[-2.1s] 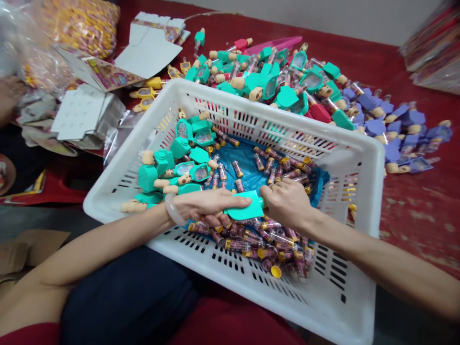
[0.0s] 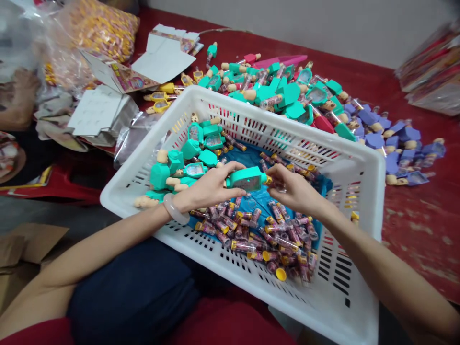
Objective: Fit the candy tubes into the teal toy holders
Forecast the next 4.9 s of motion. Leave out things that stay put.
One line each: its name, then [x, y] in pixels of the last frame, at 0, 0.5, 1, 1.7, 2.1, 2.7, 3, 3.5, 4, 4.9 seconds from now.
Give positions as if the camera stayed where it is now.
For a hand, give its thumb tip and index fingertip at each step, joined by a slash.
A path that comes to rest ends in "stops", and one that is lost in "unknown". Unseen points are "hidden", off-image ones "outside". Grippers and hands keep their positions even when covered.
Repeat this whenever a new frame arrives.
teal toy holder: [247, 179] [250, 196] [256, 199] [259, 205] [254, 207] [256, 208] [249, 202] [247, 203] [261, 155] hidden
candy tube with yellow cap: [274, 182] [273, 197] hidden hidden hidden [273, 209] [266, 202] [264, 202] [286, 164] hidden
left hand: [247, 193]/[247, 171] [256, 203]/[254, 194] [260, 198]/[254, 204] [267, 208]/[268, 206] [261, 210]/[255, 211] [247, 215]/[255, 205] [255, 210]/[245, 212] [250, 215]/[240, 215] [221, 173]/[221, 138] [204, 161]/[195, 135]
right hand: [270, 189]/[266, 180] [275, 193]/[273, 194] [279, 198]/[277, 200] [287, 206]/[285, 208] [278, 207]/[277, 208] [268, 215]/[272, 218] [268, 200]/[270, 200] [265, 200]/[265, 200] [270, 170]/[275, 172] [267, 188]/[272, 185]

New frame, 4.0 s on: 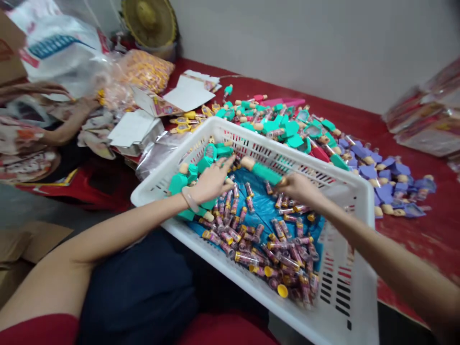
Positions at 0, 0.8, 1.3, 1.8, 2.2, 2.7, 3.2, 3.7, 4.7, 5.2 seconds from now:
teal toy holder: hidden [216, 162] [220, 168] [228, 180] [248, 197] [249, 207] [252, 220] [247, 225] [255, 204] hidden
candy tube with yellow cap: hidden hidden hidden hidden [282, 235] [269, 219] [270, 230] [270, 225] [269, 214] hidden
left hand: [231, 185]/[234, 157] [219, 174]/[213, 153] [222, 178]/[217, 156] [231, 170]/[230, 177] [252, 210]/[252, 195] [247, 219]/[249, 209] [259, 228]/[258, 219] [257, 227]/[249, 227] [242, 202]/[261, 192] [219, 256]/[218, 244]
right hand: [274, 187]/[278, 189] [271, 203]/[275, 201] unknown

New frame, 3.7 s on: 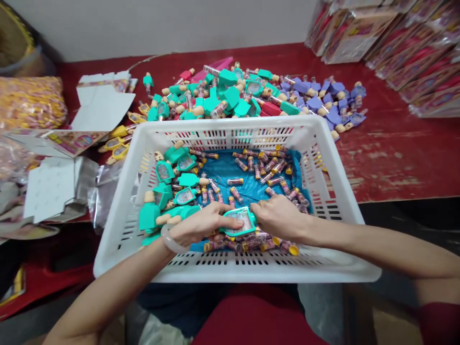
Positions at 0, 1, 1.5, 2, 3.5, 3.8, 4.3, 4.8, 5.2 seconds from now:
teal toy holder: [239, 221] [236, 196] hidden hidden hidden hidden hidden hidden hidden
candy tube with yellow cap: [259, 206] [253, 198] hidden hidden hidden hidden hidden hidden hidden
teal toy holder: hidden hidden hidden hidden hidden [218, 196] [234, 206] [237, 223] [239, 224]
candy tube with yellow cap: hidden hidden hidden hidden [258, 165] [251, 194] [252, 204] [253, 207] [253, 210]
left hand: [247, 223]/[241, 224] [219, 208]/[232, 189] [233, 254]/[227, 243] [241, 267]/[232, 254] unknown
right hand: [261, 215]/[259, 216] [244, 206]/[257, 202] [252, 176]/[257, 133] [212, 187]/[215, 167] [257, 171]/[256, 167] [252, 202]/[243, 196] [249, 207]/[249, 203] [257, 212]/[256, 215] [258, 214]/[255, 215]

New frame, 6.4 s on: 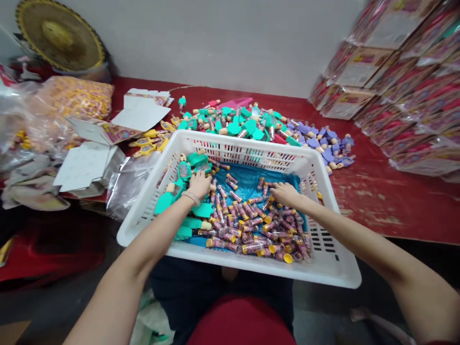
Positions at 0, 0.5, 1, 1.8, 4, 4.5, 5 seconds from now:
teal toy holder: [202, 169] [245, 187] [243, 199] [244, 209] hidden hidden hidden
candy tube with yellow cap: [272, 196] [260, 198] [262, 201] [262, 208] hidden hidden hidden
left hand: [209, 188]/[210, 180] [235, 179]/[231, 175] [241, 210]/[246, 187] [243, 213]/[245, 200] unknown
right hand: [273, 197]/[270, 195] [258, 202]/[255, 199] [259, 206]/[259, 204] [259, 211]/[259, 211] unknown

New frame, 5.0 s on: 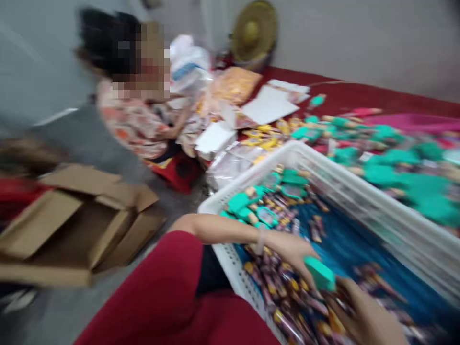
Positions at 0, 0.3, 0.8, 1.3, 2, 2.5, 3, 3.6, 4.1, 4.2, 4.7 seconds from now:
teal toy holder: [320, 273] [323, 274] [322, 263] [325, 261] hidden hidden hidden hidden hidden hidden hidden
candy tube with yellow cap: hidden [349, 304] [353, 287] [354, 285] hidden hidden hidden hidden hidden hidden hidden
teal toy holder: hidden hidden hidden hidden hidden [328, 244] [330, 274] [316, 298] [319, 293] [317, 282] [318, 286]
candy tube with yellow cap: hidden hidden hidden hidden hidden [386, 279] [348, 296] [340, 308] [332, 318] [334, 307] [337, 310]
left hand: [315, 288]/[310, 280] [322, 291]/[321, 275] [319, 276]/[325, 263] [315, 269]/[323, 260] [271, 235]/[279, 220] [323, 257]/[327, 238] [348, 296]/[337, 279] [351, 317]/[329, 307] [331, 311]/[326, 292] [330, 306]/[326, 286] [306, 276]/[324, 281]
right hand: [333, 295]/[329, 281] [334, 298]/[330, 285] [341, 289]/[339, 289] [343, 287]/[343, 285] [407, 248]/[410, 234] [380, 287]/[380, 275] [345, 293]/[345, 292] [342, 316]/[340, 318] [321, 315]/[329, 325] [331, 306]/[331, 304] [322, 314]/[332, 323]

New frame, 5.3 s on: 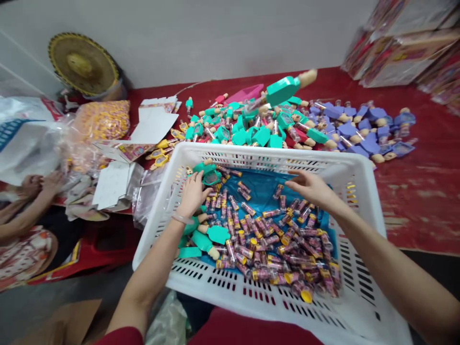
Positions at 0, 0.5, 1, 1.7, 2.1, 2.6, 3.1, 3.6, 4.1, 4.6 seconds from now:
white plastic basket: [262, 235] [262, 235] [262, 235] [262, 235] [262, 235] [262, 235] [262, 235] [262, 235] [254, 237] [249, 246]
teal toy holder: [211, 177] [216, 181] [230, 205] [247, 200] [252, 202] [249, 201] [247, 202] [250, 195] [234, 213] [234, 213]
left hand: [210, 187]/[202, 171] [220, 197]/[215, 172] [230, 217]/[233, 202] [245, 185]/[243, 187] [250, 191]/[248, 193] [246, 190]/[244, 193] [243, 193]/[241, 194] [244, 190]/[244, 193] [207, 147]/[190, 136] [168, 188]/[162, 178]
right hand: [286, 179]/[284, 168] [285, 189]/[286, 185] [270, 198]/[271, 195] [258, 219]/[258, 210] [266, 222]/[267, 216] [263, 216]/[265, 229] [260, 223]/[259, 225] [266, 213]/[264, 221] [347, 168]/[372, 151] [367, 200]/[383, 177]

